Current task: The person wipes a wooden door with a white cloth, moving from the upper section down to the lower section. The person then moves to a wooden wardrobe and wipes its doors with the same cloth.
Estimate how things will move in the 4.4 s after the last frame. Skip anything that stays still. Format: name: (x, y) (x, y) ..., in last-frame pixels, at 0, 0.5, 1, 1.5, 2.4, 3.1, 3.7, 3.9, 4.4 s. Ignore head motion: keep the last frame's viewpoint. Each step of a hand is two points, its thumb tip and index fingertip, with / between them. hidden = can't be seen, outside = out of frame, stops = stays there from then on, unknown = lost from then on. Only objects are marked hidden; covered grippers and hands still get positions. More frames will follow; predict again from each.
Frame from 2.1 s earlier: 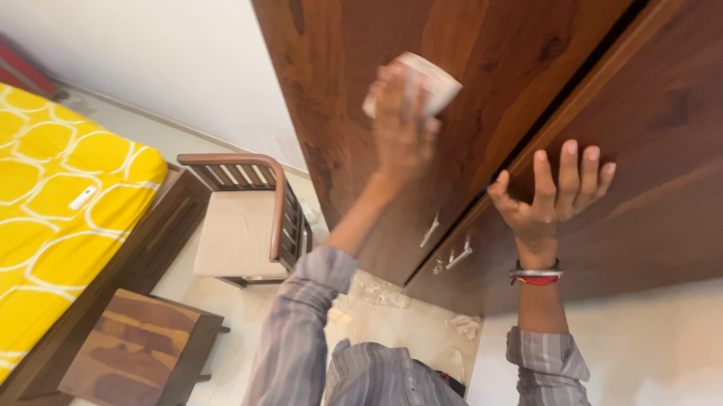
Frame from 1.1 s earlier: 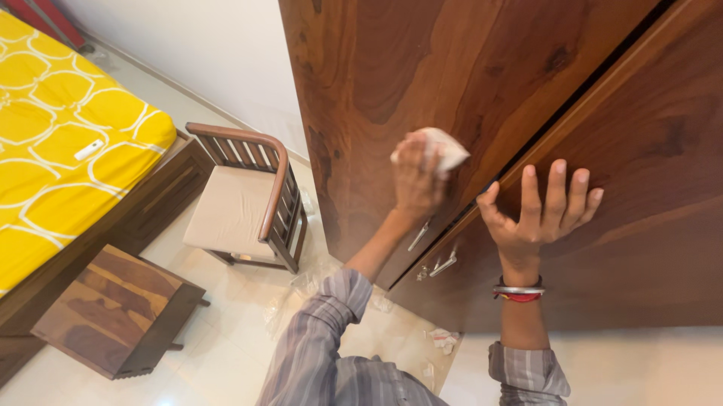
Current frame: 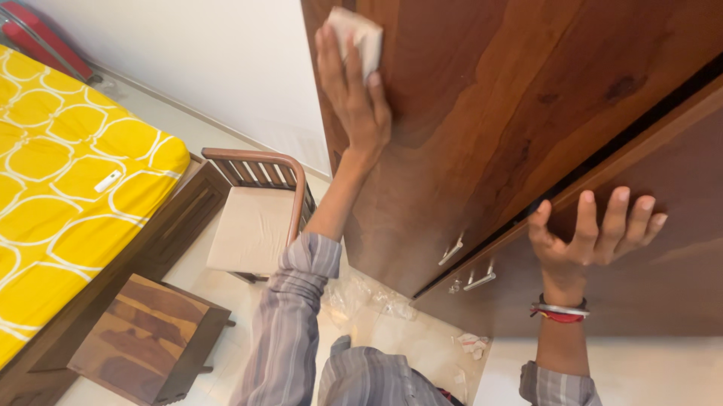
folded white cloth: (355, 43) (365, 152) (390, 69) (318, 27) (545, 157) (332, 124) (505, 157) (484, 169) (376, 71)
left hand: (375, 72)/(353, 37) (377, 163)/(360, 142) (394, 95)/(392, 64) (335, 59)/(313, 25) (549, 194)/(580, 165) (347, 139)/(322, 116) (493, 176)/(521, 162) (482, 185)/(497, 169) (398, 101)/(372, 69)

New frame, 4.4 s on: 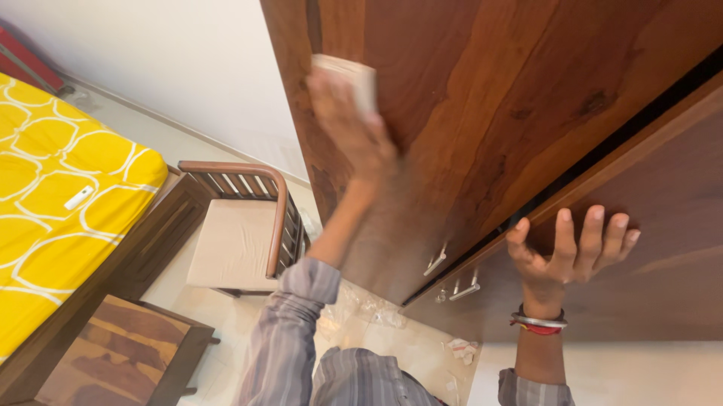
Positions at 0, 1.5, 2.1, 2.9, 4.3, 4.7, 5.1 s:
folded white cloth: (346, 86) (482, 128) (629, 318) (614, 254) outside (586, 220) (431, 219)
left hand: (370, 117)/(341, 84) (486, 156)/(508, 133) (644, 325)/(646, 266) (541, 247)/(549, 226) (530, 274)/(529, 233) (437, 286)/(427, 249) (317, 298)/(291, 270)
right hand: (527, 220)/(560, 208) (512, 233)/(549, 221) (658, 358)/(649, 297) (564, 268)/(594, 241) outside (551, 227)/(573, 203) (433, 239)/(429, 214)

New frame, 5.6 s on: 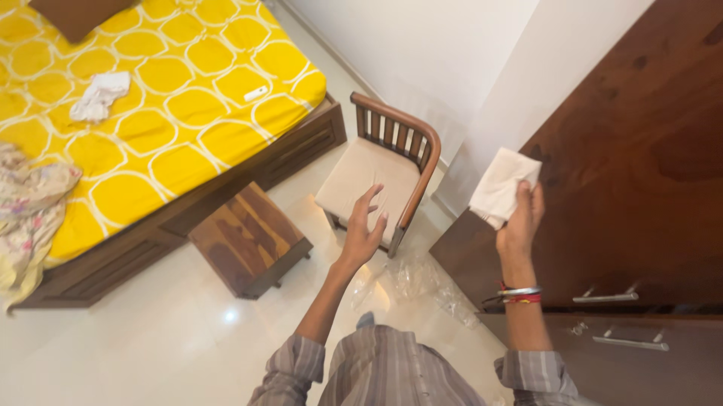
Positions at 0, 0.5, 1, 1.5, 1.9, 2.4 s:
folded white cloth: (504, 187) (479, 166) (512, 91) (538, 81) (532, 66) (537, 56)
left hand: (383, 214)/(377, 184) (396, 164)/(394, 135) (452, 103)/(448, 72) (505, 75)/(505, 39) (505, 54)/(505, 20) (499, 26)/outside
right hand: (525, 181)/(520, 171) (486, 160)/(492, 149) (506, 98)/(539, 80) (527, 91)/(565, 75) (523, 75)/(568, 54) (531, 62)/(576, 46)

